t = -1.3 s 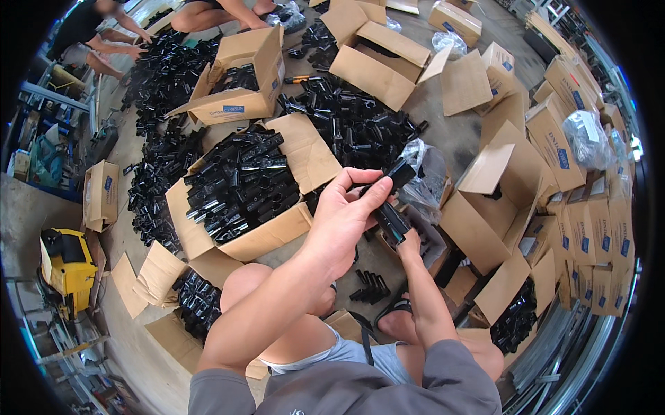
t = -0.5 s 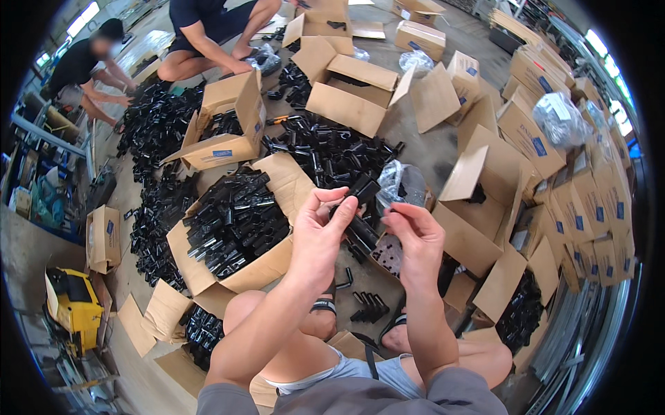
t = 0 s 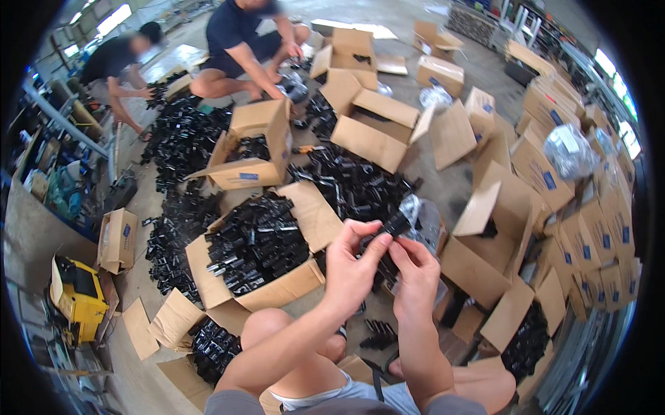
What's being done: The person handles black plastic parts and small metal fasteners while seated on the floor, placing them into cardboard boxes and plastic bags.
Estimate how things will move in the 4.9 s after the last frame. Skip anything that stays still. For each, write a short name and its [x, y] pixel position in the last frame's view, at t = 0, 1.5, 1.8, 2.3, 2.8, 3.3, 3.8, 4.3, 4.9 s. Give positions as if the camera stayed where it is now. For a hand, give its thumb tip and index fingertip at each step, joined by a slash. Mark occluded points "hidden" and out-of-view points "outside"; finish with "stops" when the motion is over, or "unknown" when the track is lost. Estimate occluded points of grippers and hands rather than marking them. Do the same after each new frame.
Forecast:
black plastic pipe joint: [387, 239] [398, 245] [399, 243] [400, 243] [397, 243] [401, 244] [400, 245] [397, 243] [399, 256]
left hand: [387, 237]/[380, 230] [400, 246]/[392, 237] [400, 248]/[394, 237] [402, 248]/[395, 238] [399, 249]/[392, 238] [401, 251]/[395, 239] [401, 251]/[395, 240] [398, 246]/[390, 236] [392, 260]/[399, 246]
right hand: [393, 246]/[396, 238] [408, 248]/[406, 245] [407, 250]/[405, 245] [409, 251]/[408, 248] [411, 247]/[402, 245] [409, 251]/[404, 244] [406, 252]/[404, 246] [403, 260]/[401, 246] [413, 281]/[421, 261]

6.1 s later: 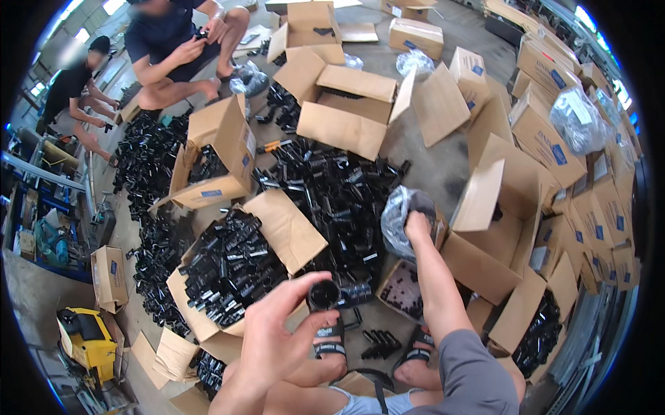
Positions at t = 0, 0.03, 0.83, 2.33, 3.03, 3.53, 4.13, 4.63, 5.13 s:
black plastic pipe joint: [335, 296] [334, 295] [327, 284] [363, 312] [385, 315] [386, 314] [376, 322] [363, 315] [361, 310]
left hand: [324, 315]/[323, 278] [322, 315]/[322, 278] [318, 299]/[308, 265] [338, 322]/[339, 284] [380, 341]/[382, 317] [373, 315]/[382, 297] [358, 317]/[362, 300] [357, 312]/[356, 291] [346, 309]/[344, 297]
right hand: [412, 218]/[411, 219] [411, 217]/[410, 218] [433, 210]/[431, 206] [404, 317]/[409, 306] [408, 309]/[402, 298] [395, 317]/[395, 293] [446, 264]/[443, 257] [411, 291]/[411, 287] [400, 285]/[400, 280]

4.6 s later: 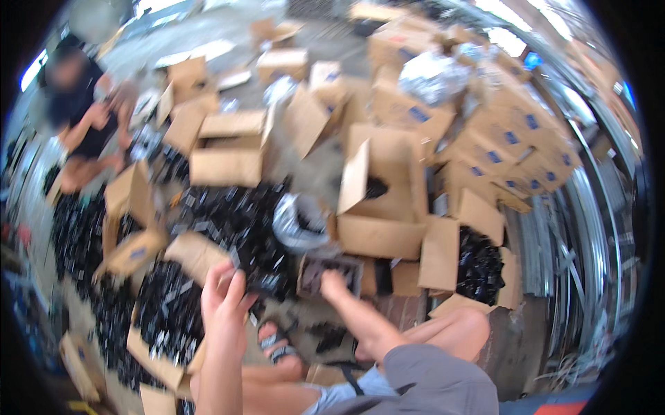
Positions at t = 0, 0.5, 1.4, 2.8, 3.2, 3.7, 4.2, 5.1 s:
black plastic pipe joint: [249, 278] [249, 277] [241, 270] [245, 273] [249, 275] [243, 271] [238, 271] [244, 273]
left hand: [242, 274]/[238, 263] [235, 277]/[232, 270] stops
right hand: [328, 281]/[328, 278] [316, 280]/[315, 276] [258, 276]/[258, 265] [259, 281]/[263, 270] [262, 283]/[266, 271] [259, 280]/[264, 271] [256, 276]/[263, 266] [260, 279]/[266, 265]

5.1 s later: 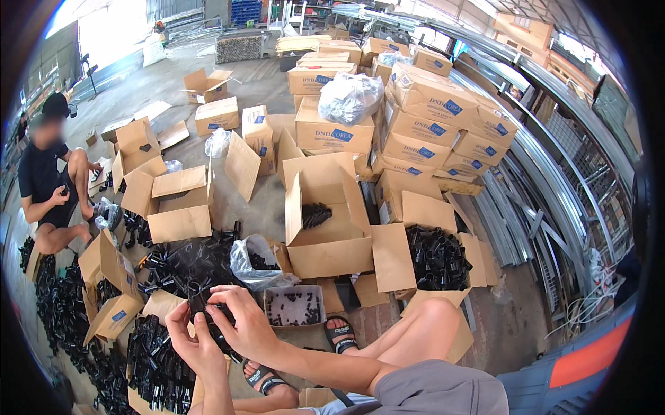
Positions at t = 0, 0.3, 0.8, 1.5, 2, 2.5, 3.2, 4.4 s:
black plastic pipe joint: [201, 307] [200, 307] [202, 306] [196, 307] [225, 306] [267, 353] [298, 382] [455, 261]
left hand: [199, 316]/[188, 305] [199, 316]/[188, 305] [200, 315]/[190, 306] [202, 316]/[192, 305] [221, 316]/[211, 309] [260, 338]/[250, 318] [229, 324]/[219, 309] [282, 352]/[268, 350]
right hand: [213, 309]/[216, 297] [212, 309]/[214, 299] [212, 306]/[215, 298] [214, 304]/[214, 296] [243, 299]/[234, 299] [321, 304]/[318, 305] [300, 385]/[298, 376] [463, 265]/[467, 264]

